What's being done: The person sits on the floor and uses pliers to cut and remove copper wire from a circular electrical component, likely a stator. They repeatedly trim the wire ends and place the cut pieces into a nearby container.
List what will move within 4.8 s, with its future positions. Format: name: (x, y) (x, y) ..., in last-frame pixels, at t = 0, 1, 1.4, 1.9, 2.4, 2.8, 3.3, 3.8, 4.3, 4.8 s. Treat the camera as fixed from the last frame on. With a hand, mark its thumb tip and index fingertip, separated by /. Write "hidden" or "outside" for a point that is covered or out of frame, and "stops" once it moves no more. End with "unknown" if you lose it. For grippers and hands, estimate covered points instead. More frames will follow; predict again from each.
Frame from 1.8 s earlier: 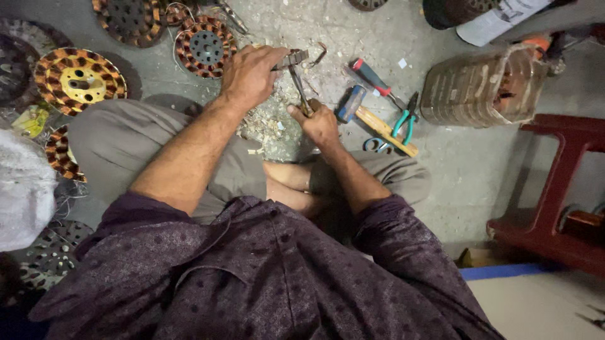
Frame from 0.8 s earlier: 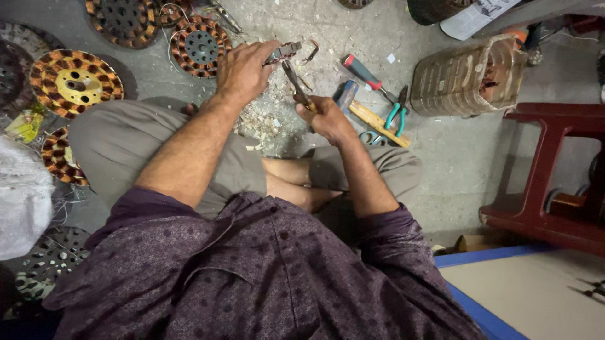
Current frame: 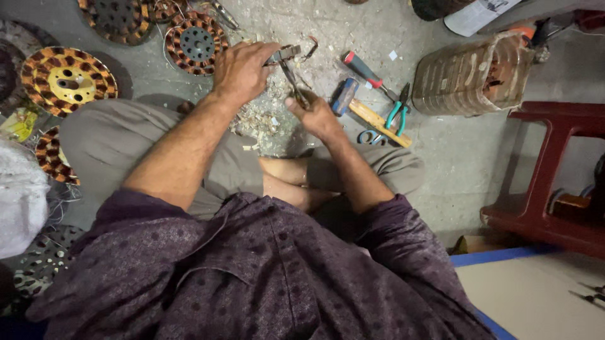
right hand: (287, 101)/(301, 87) (296, 103)/(295, 96) (296, 107)/(297, 104) (285, 107)/(298, 105) (285, 101)/(300, 101) (296, 105)/(300, 106) (297, 104)/(299, 102) (282, 107)/(299, 109) (291, 101)/(310, 101) (297, 106)/(297, 102)

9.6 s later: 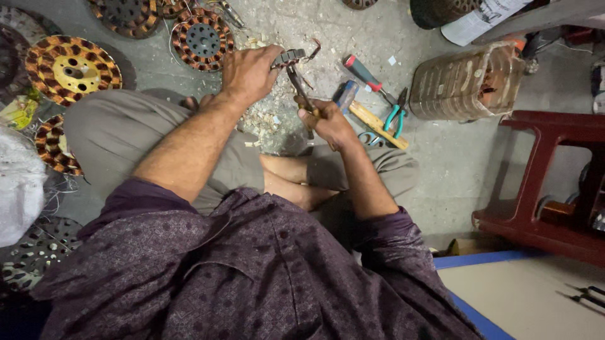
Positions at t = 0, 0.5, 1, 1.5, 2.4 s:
right hand: (298, 113)/(296, 101) (291, 109)/(303, 102) (288, 102)/(303, 103) (297, 105)/(302, 110) (297, 104)/(308, 100)

